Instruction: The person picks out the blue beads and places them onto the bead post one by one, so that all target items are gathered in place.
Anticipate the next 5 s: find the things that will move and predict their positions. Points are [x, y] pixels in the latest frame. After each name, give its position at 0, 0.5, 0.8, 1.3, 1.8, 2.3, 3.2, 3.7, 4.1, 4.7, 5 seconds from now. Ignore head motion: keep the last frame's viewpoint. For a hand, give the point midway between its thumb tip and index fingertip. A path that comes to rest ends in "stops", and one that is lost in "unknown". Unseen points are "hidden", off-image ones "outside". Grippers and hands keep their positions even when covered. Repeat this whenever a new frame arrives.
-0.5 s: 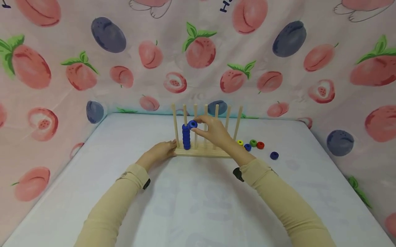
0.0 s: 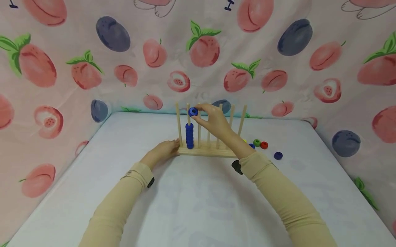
blue bead: [193, 112] [191, 104] [189, 103] [188, 101] [188, 102] [189, 122] stops
right hand: [194, 113] [192, 105] [190, 103] [188, 102] [188, 103] [188, 105] [198, 113] [209, 124] [222, 132] [241, 137] [247, 139]

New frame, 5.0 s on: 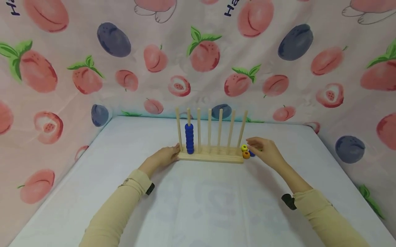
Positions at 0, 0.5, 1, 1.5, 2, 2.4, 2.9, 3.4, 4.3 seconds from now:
blue bead: [252, 153] [252, 153] [252, 153] [252, 152] [252, 151] [253, 151] [253, 150] [251, 150] [241, 152]
right hand: [248, 144] [251, 147] [252, 150] [252, 150] [252, 152] [252, 152] [252, 150] [250, 149] [241, 152]

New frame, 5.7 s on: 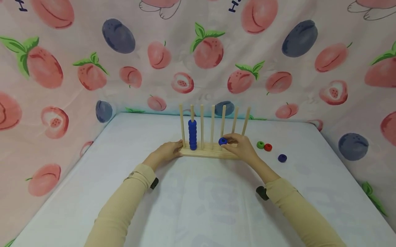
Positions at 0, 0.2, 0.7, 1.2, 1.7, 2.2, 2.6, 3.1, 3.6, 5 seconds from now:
blue bead: [223, 141] [220, 139] [209, 138] [201, 128] [198, 113] [194, 105] [192, 105] [191, 102] [191, 103] [192, 118]
right hand: [223, 142] [221, 140] [210, 138] [202, 129] [199, 114] [194, 106] [192, 105] [191, 102] stops

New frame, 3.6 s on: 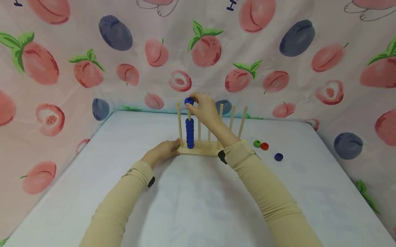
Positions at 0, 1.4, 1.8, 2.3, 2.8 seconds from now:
blue bead: [189, 102] [189, 117] stops
left hand: [182, 147] [182, 146] [182, 147] [178, 147] [172, 137]
right hand: [188, 102] [189, 99] [192, 101] [205, 112] [218, 123]

